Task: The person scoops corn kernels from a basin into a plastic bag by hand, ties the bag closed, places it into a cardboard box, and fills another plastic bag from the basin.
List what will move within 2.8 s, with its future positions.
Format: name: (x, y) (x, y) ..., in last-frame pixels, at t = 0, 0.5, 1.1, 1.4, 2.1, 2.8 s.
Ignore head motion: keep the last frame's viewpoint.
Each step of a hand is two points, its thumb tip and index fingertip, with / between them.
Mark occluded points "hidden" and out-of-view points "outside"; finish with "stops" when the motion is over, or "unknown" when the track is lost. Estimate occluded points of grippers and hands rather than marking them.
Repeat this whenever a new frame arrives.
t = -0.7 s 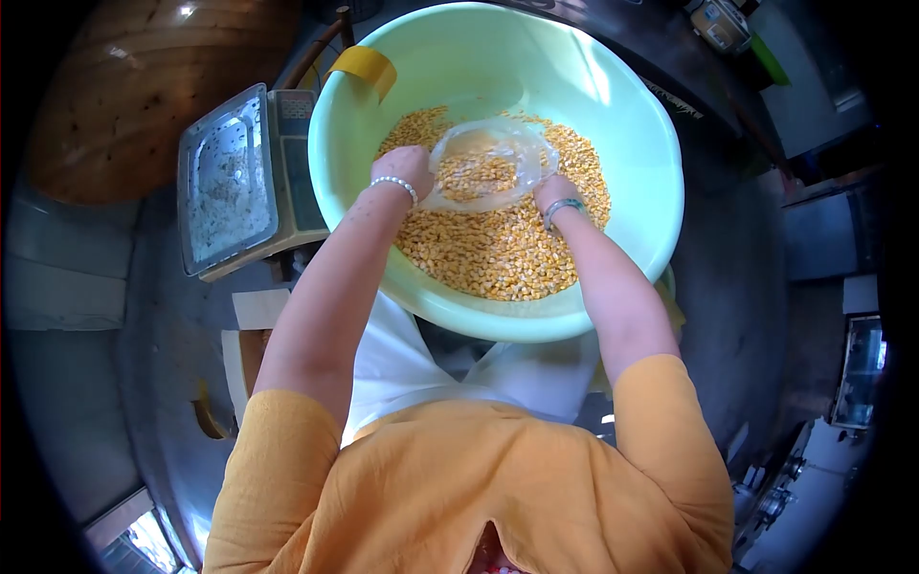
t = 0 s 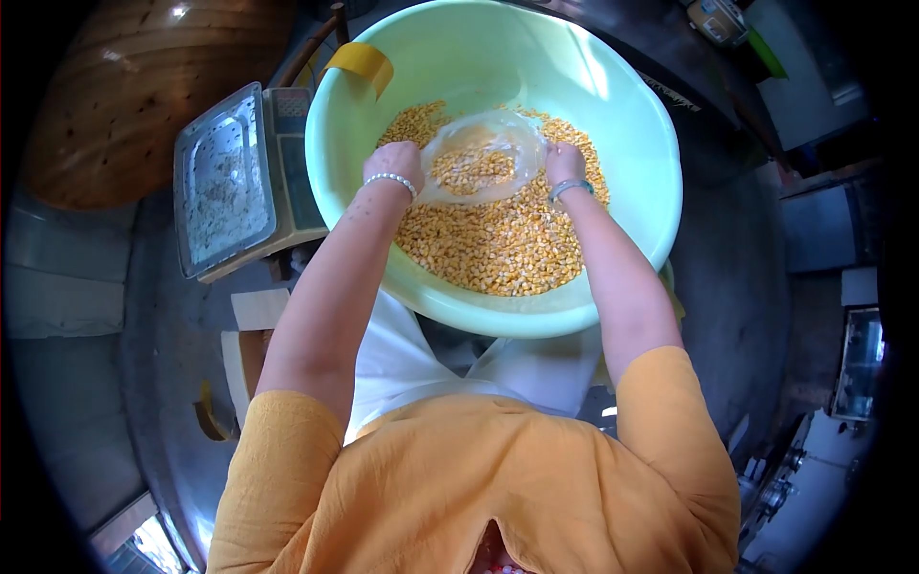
right hand: (545, 144)/(548, 154) (461, 136)/(461, 148) (462, 215)/(454, 219) (542, 134)/(531, 127) (522, 176)/(525, 179) (564, 110)/(558, 127)

